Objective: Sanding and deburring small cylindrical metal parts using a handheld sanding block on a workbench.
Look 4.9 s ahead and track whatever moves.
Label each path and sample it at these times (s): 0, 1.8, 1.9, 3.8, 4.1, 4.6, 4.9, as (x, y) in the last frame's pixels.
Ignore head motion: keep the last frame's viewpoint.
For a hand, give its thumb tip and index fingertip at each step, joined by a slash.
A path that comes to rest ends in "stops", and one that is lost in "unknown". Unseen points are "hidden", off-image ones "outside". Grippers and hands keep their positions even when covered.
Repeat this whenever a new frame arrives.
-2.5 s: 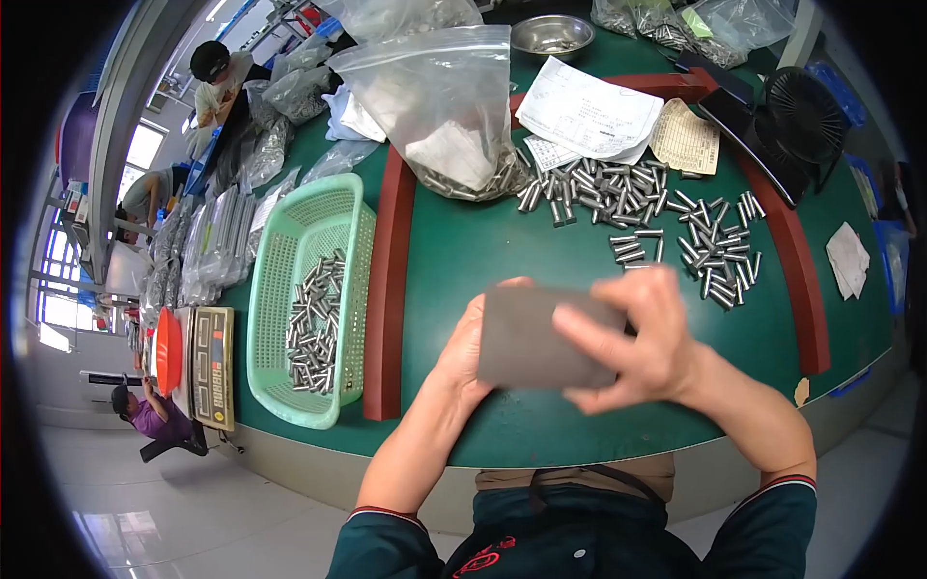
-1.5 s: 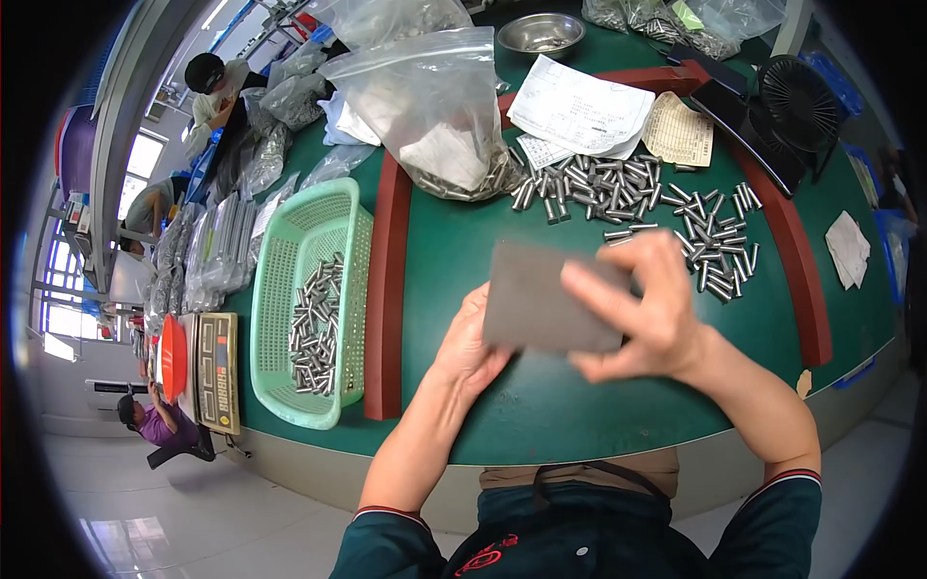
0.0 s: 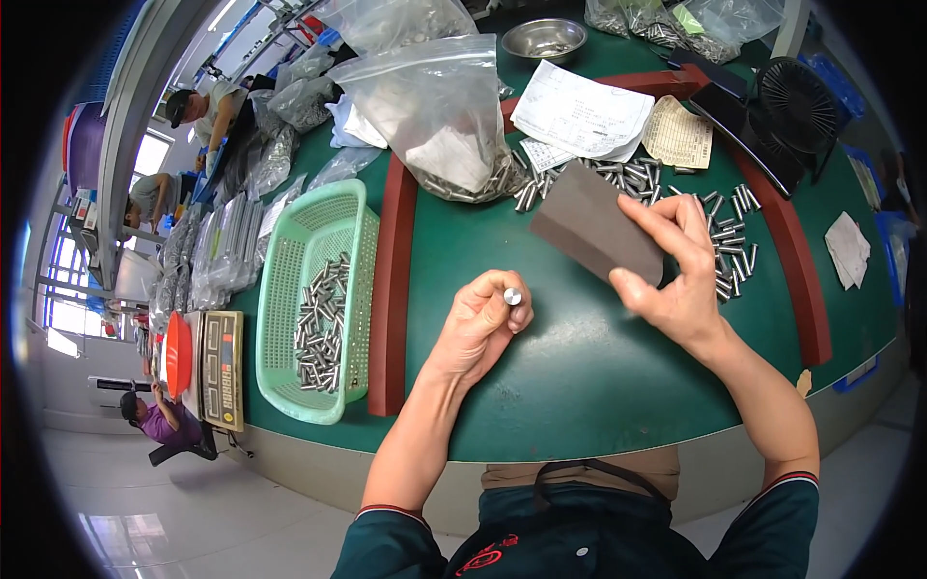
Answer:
dark gray sanding block: (597, 226) (637, 207) (638, 205) (662, 189) (694, 165) (803, 139) (771, 137)
small cylindrical metal pin: (511, 297) (516, 288) (514, 289) (507, 268) (447, 250) hidden hidden
left hand: (494, 296)/(510, 309) (519, 298)/(503, 255) (518, 297)/(501, 254) (495, 280)/(513, 258) (435, 274)/(445, 235) (333, 282)/(343, 249) (538, 261)/(535, 243)
right hand: (613, 278)/(623, 204) (652, 256)/(660, 184) (653, 255)/(661, 183) (673, 238)/(685, 168) (701, 214)/(718, 149) (812, 173)/(802, 140) (791, 162)/(767, 137)

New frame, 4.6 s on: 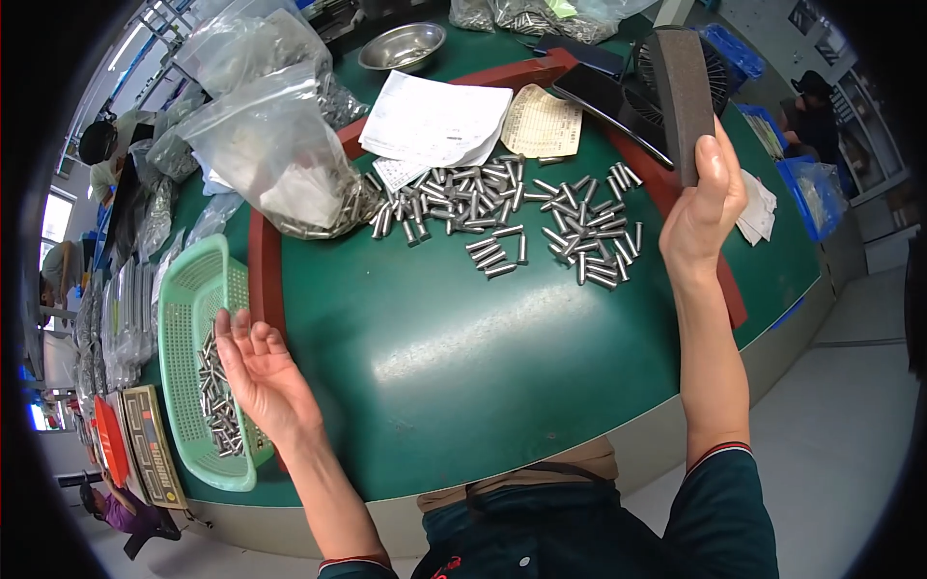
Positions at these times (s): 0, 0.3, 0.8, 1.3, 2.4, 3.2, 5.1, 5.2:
dark gray sanding block: (685, 106) (645, 109) (624, 113) (613, 112) (514, 203) (608, 119) hidden (574, 135)
small cylindrical metal pin: hidden hidden hidden hidden (375, 281) (478, 296) hidden hidden
left hand: (216, 348)/(219, 311) (400, 289)/(395, 271) (514, 211)/(517, 197) (509, 206)/(516, 192) (351, 292)/(369, 278) (461, 310)/(465, 292) (474, 238)/(487, 225) (486, 245)/(500, 235)
right hand: (698, 139)/(684, 106) (671, 132)/(642, 110) (641, 135)/(635, 110) (632, 137)/(629, 109) (537, 258)/(535, 178) (604, 157)/(630, 107) unknown

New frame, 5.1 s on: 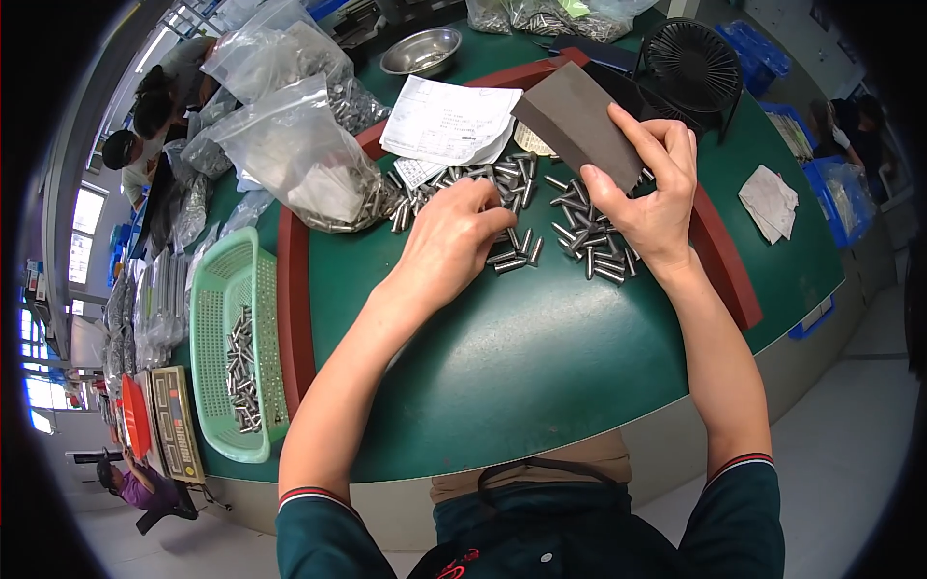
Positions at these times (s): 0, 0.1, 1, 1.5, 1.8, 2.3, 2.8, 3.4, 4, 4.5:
dark gray sanding block: hidden (578, 128) (556, 147) (545, 174) (546, 173) (550, 175) (523, 188) (522, 210) (514, 212) (512, 217)
small cylindrical metal pin: hidden hidden (393, 270) (389, 279) (390, 281) (397, 284) (390, 290) (381, 282) (384, 292) (383, 306)
left hand: (486, 231)/(498, 219) (498, 238)/(512, 229) (385, 277)/(399, 259) (379, 290)/(398, 269) (384, 292)/(403, 269) (391, 297)/(408, 272) (387, 303)/(370, 254) (363, 297)/(383, 255) (369, 293)/(392, 272) (374, 297)/(381, 300)

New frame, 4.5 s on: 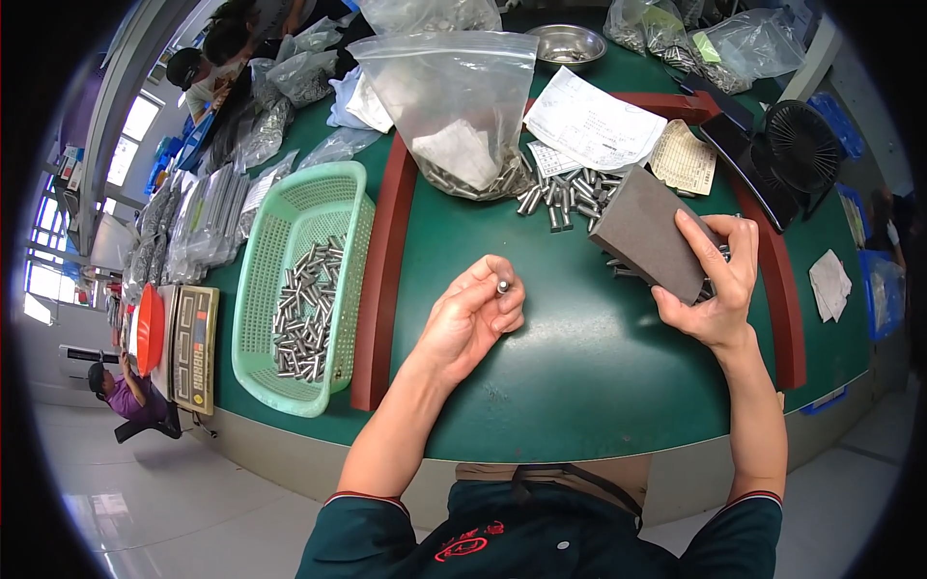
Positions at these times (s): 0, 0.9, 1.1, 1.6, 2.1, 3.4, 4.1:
dark gray sanding block: (649, 239) (643, 245) (642, 246) (646, 239) (643, 241) (545, 279) (524, 315)
small cylindrical metal pin: (503, 287) (521, 283) (517, 279) (504, 269) (491, 272) hidden hidden
left hand: (496, 275)/(502, 280) (518, 291)/(525, 272) (516, 286)/(523, 270) (480, 258)/(493, 264) (481, 267)/(486, 262) (499, 262)/(505, 246) (489, 261)/(513, 245)

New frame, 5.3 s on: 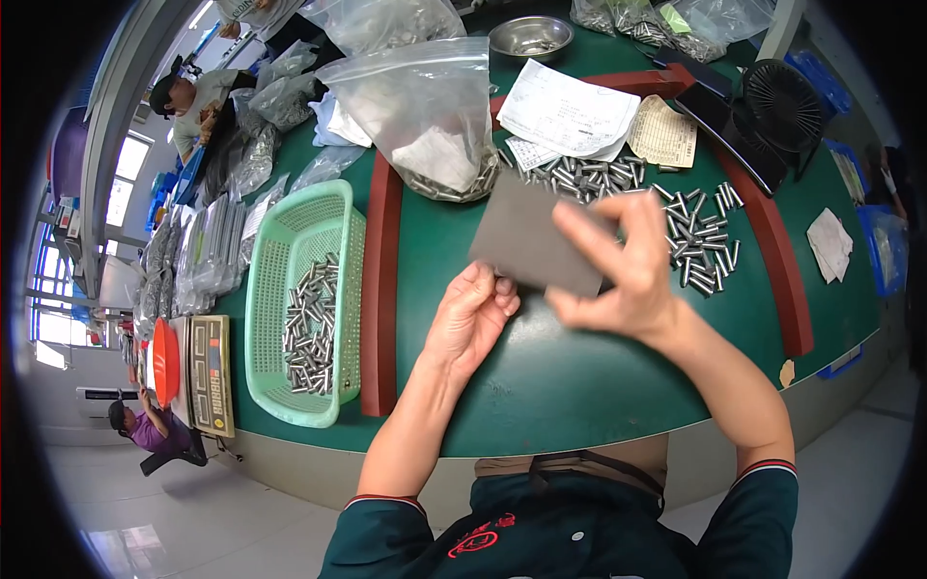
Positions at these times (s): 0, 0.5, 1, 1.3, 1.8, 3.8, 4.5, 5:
dark gray sanding block: (543, 239) (523, 297) (567, 212) (562, 204) (539, 247) (527, 242) (529, 290) (620, 170)
small cylindrical metal pin: hidden hidden (506, 273) (516, 278) hidden (510, 301) (518, 282) (524, 268)
left hand: (490, 262)/(504, 253) (495, 258)/(502, 254) (482, 266)/(500, 272) (493, 271)/(505, 272) (483, 268)/(502, 262) (516, 277)/(529, 289) (500, 268)/(515, 276) (518, 275)/(516, 262)
right hand: (569, 294)/(563, 223) (551, 317)/(542, 251) (582, 261)/(590, 188) (557, 276)/(568, 204) (560, 300)/(559, 222) (551, 310)/(555, 233) (544, 325)/(542, 252) (620, 222)/(646, 152)

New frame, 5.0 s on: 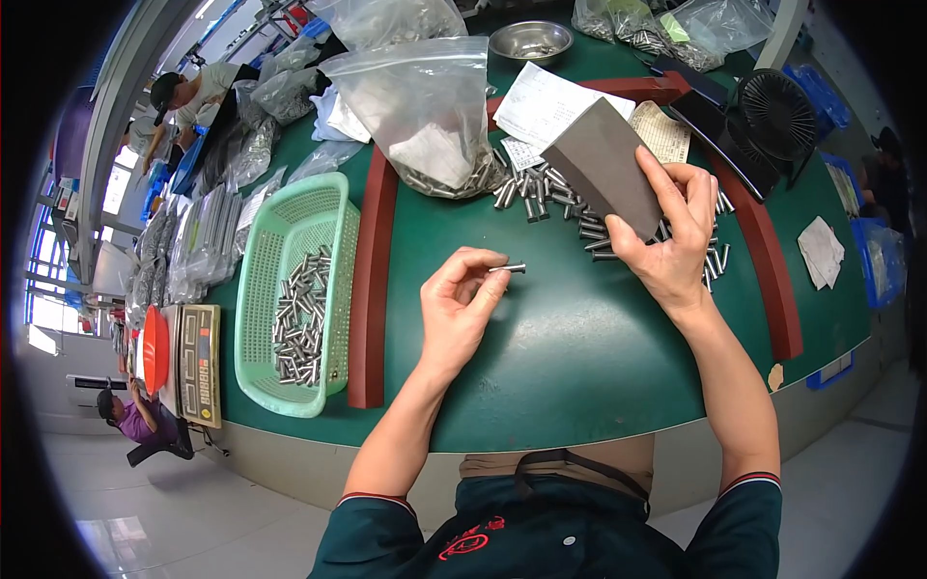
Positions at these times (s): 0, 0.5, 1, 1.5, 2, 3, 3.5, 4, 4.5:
dark gray sanding block: (607, 171) (605, 175) (622, 173) (624, 163) (648, 162) (715, 126) (711, 142) (705, 136) (675, 158)
small cylindrical metal pin: (508, 268) (508, 283) (476, 297) (476, 297) hidden hidden hidden hidden hidden
left hand: (502, 274)/(501, 261) (495, 293)/(494, 282) (440, 315)/(448, 282) (465, 312)/(458, 286) (362, 266)/(348, 243) (495, 293)/(488, 269) (557, 239)/(559, 227) (610, 226)/(604, 214) (501, 243)/(506, 231)
right hand: (606, 222)/(633, 153) (607, 225)/(632, 156) (626, 217)/(642, 154) (637, 209)/(648, 147) (662, 202)/(665, 148) (710, 168)/(729, 122) (696, 180)/(734, 137) (689, 178)/(733, 132) (668, 213)/(705, 148)

